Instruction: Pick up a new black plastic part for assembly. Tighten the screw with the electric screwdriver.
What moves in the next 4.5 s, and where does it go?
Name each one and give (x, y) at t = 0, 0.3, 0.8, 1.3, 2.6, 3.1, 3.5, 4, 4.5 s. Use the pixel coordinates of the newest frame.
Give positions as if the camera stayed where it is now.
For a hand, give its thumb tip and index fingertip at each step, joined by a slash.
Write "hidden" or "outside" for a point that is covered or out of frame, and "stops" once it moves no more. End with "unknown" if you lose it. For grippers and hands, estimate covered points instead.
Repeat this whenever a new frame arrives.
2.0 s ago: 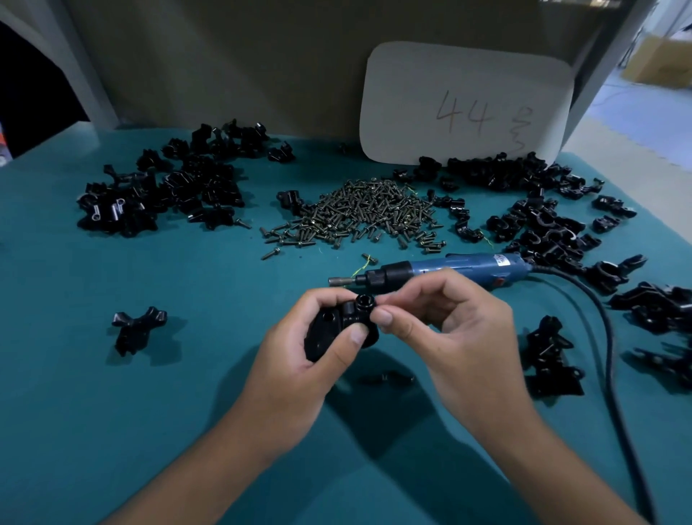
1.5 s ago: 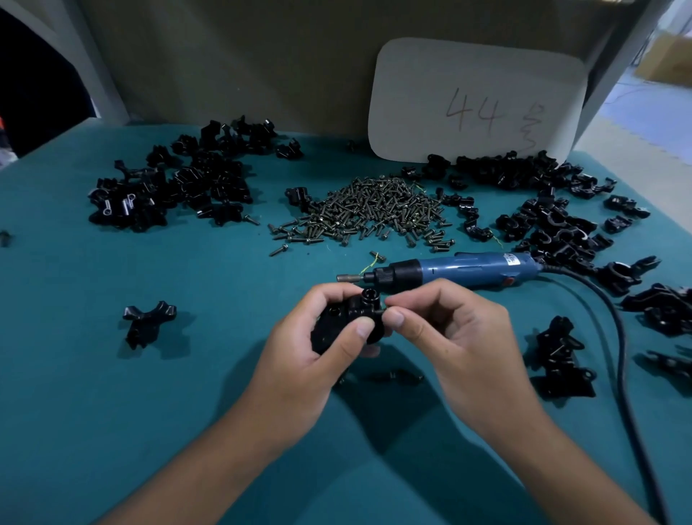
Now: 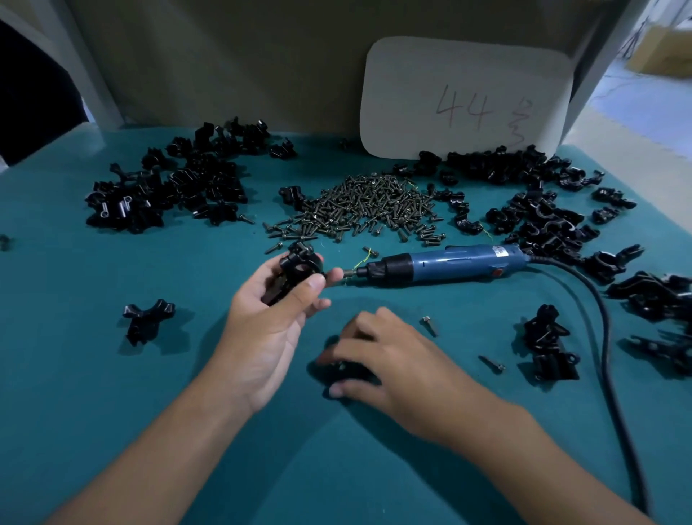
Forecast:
blue electric screwdriver: (446, 264) (446, 264) (446, 264) (446, 264) (446, 264) (439, 264) (466, 247) (587, 220) (543, 234)
black plastic clamp assembly: (294, 272) (310, 276) (334, 293) (338, 303) (349, 312) (335, 306) (314, 295) (333, 301) (337, 304)
dark metal screw: (337, 368) (376, 307) (373, 296) (371, 314) (381, 320) (370, 307) (352, 288) (367, 309) (365, 314)
left hand: (317, 280)/(315, 259) (328, 291)/(326, 266) (356, 309)/(355, 282) (369, 321)/(367, 299) (372, 331)/(371, 311) (360, 319)/(348, 296) (345, 305)/(325, 277) (359, 312)/(352, 292) (342, 306)/(356, 296)
right hand: (326, 383)/(318, 358) (377, 295)/(374, 296) (382, 291)/(381, 284) (373, 304)/(388, 314) (388, 311)/(410, 339) (455, 230)/(458, 287) (459, 231)/(470, 244) (592, 167)/(608, 165) (538, 187)/(559, 182)

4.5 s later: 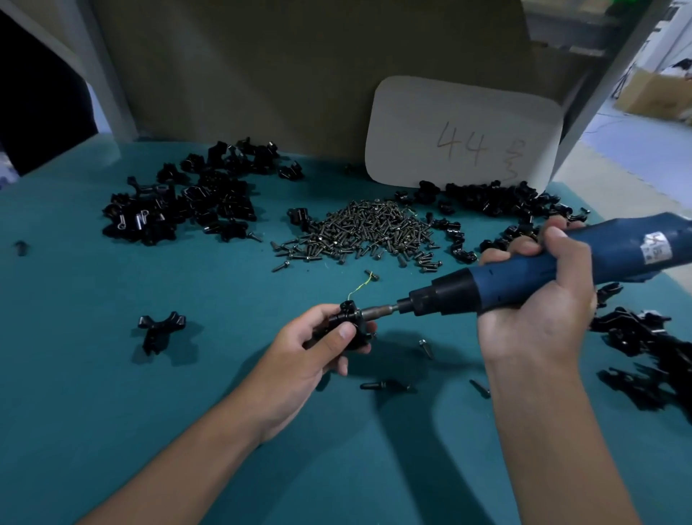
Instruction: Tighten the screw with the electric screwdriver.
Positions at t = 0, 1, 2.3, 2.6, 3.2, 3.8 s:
blue electric screwdriver: (530, 276) (519, 291) hidden (504, 303) (499, 305) (536, 301)
black plastic clamp assembly: (342, 326) (346, 344) (341, 344) (340, 344) (341, 345) (338, 337)
left hand: (348, 329)/(359, 319) (368, 350)/(361, 343) (362, 353)/(353, 343) (365, 354)/(354, 344) (366, 354)/(356, 343) (361, 339)/(359, 337)

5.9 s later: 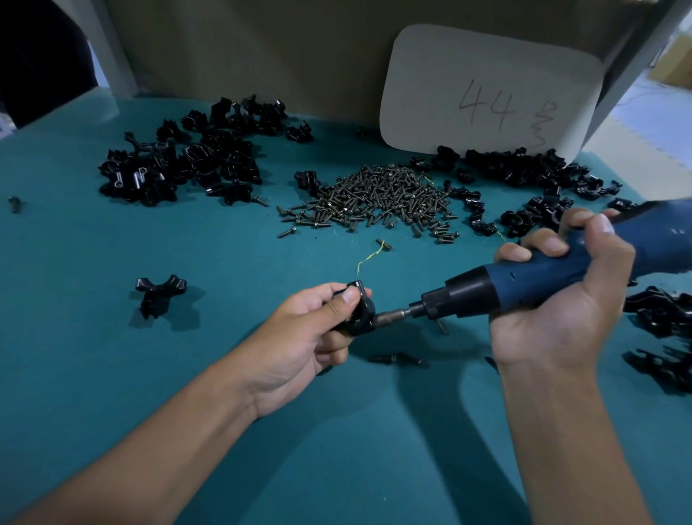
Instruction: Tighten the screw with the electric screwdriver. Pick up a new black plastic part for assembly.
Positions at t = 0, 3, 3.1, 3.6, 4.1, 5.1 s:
blue electric screwdriver: (543, 274) (463, 263) stops
black plastic bracket: hidden hidden (179, 177) (260, 205) (330, 292) (344, 300)
small black plastic clamp cap: hidden hidden hidden (541, 183) (402, 292) (388, 284)
left hand: (355, 294)/(371, 298) (216, 176)/(201, 148) (206, 187)/(200, 174) (244, 185)/(263, 193) (324, 291)/(353, 281) (370, 302)/(359, 273)
right hand: (589, 235)/(581, 228) (613, 195)/(602, 198) (541, 210)/(539, 203) (529, 174)/(529, 168) (410, 287)/(381, 271) (385, 302)/(383, 261)

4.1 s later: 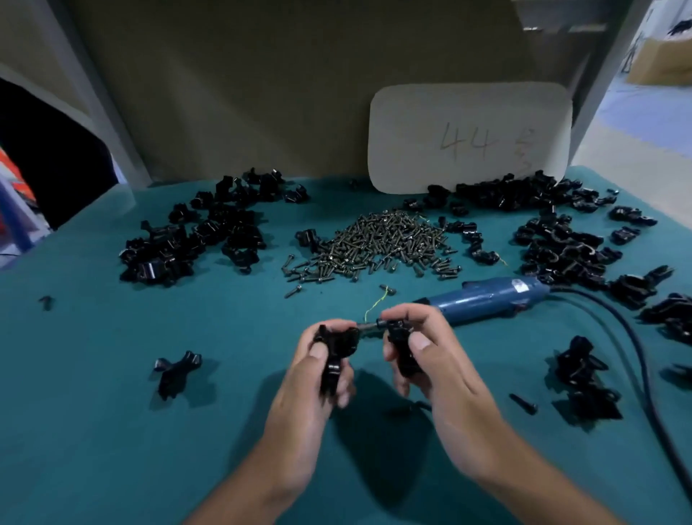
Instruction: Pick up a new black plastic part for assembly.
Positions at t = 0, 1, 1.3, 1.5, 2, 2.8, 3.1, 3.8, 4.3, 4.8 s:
black plastic bracket: (335, 351) (347, 360) (346, 363) (345, 363) (345, 361) (334, 354) (331, 346) (342, 363) (344, 365) (352, 370)
small black plastic clamp cap: (402, 343) (388, 336) (378, 345) (374, 347) (375, 346) (358, 339) (354, 334) (370, 345) (373, 350) (380, 355)
dark metal screw: hidden hidden hidden hidden hidden hidden (414, 269) (381, 342) (382, 346) (390, 358)
left hand: (328, 351)/(357, 336) (372, 358)/(359, 329) (374, 359)/(371, 324) (378, 361)/(372, 325) (372, 361)/(370, 324) (357, 348)/(359, 328) (342, 340)/(356, 326) (365, 352)/(370, 334) (372, 357)/(372, 341) (377, 369)/(380, 348)
right hand: (410, 337)/(380, 325) (388, 356)/(380, 315) (384, 361)/(366, 323) (383, 365)/(365, 325) (382, 363)/(377, 332) (424, 273)/(419, 271) (418, 270)/(427, 267) (390, 343)/(384, 339) (398, 345)/(391, 340) (389, 364)/(400, 353)

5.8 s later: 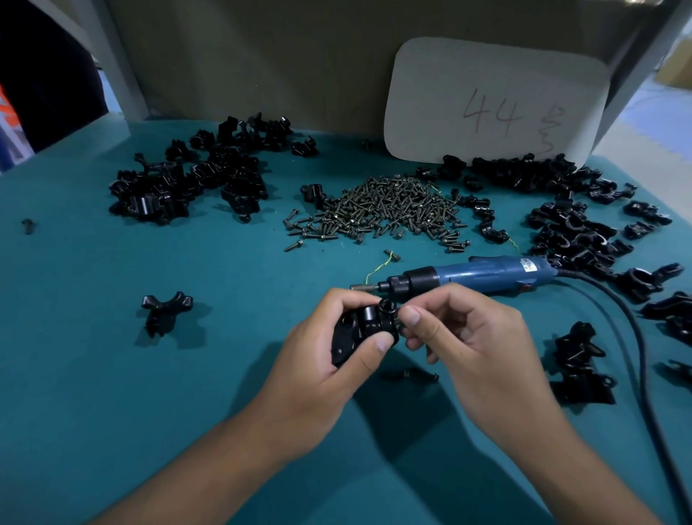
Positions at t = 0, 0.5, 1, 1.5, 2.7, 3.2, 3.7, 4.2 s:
left hand: (388, 337)/(384, 309) (395, 343)/(375, 306) (399, 346)/(385, 309) (401, 352)/(384, 314) (396, 342)/(382, 305) (383, 333)/(379, 309) (389, 328)/(380, 306) (393, 334)/(387, 311)
right hand: (398, 306)/(400, 315) (395, 313)/(396, 329) (402, 308)/(408, 354) (404, 310)/(412, 352) (394, 320)/(403, 332) (398, 319)/(401, 322) (399, 320)/(400, 322) (401, 322)/(411, 343)

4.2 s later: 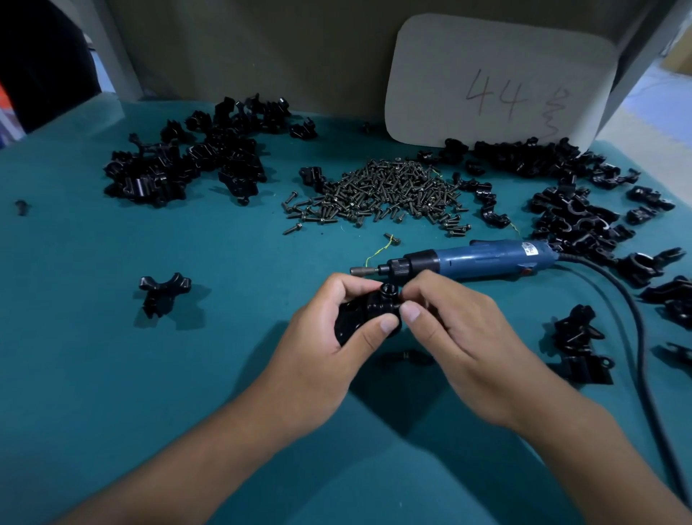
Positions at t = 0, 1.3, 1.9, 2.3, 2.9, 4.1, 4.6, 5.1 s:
black plastic bracket: (357, 315) (358, 315) (364, 319) (362, 317) (364, 319) (350, 286) (354, 292) (349, 304)
small black plastic clamp cap: (389, 302) (389, 301) (394, 307) (391, 304) (395, 307) (375, 282) (380, 286) (382, 288)
dark metal screw: hidden hidden hidden hidden hidden (415, 288) (405, 303) (399, 306)
left hand: (394, 313)/(387, 291) (393, 314)/(390, 296) (398, 325)/(389, 302) (394, 321)/(387, 298) (399, 322)/(390, 299) (374, 295)/(382, 278) (379, 309)/(382, 280) (390, 321)/(376, 273)
right hand: (401, 302)/(411, 323) (399, 302)/(412, 319) (415, 293)/(412, 339) (406, 306)/(418, 336) (408, 309)/(429, 339) (426, 287)/(431, 299) (416, 300)/(421, 312) (399, 297)/(407, 318)

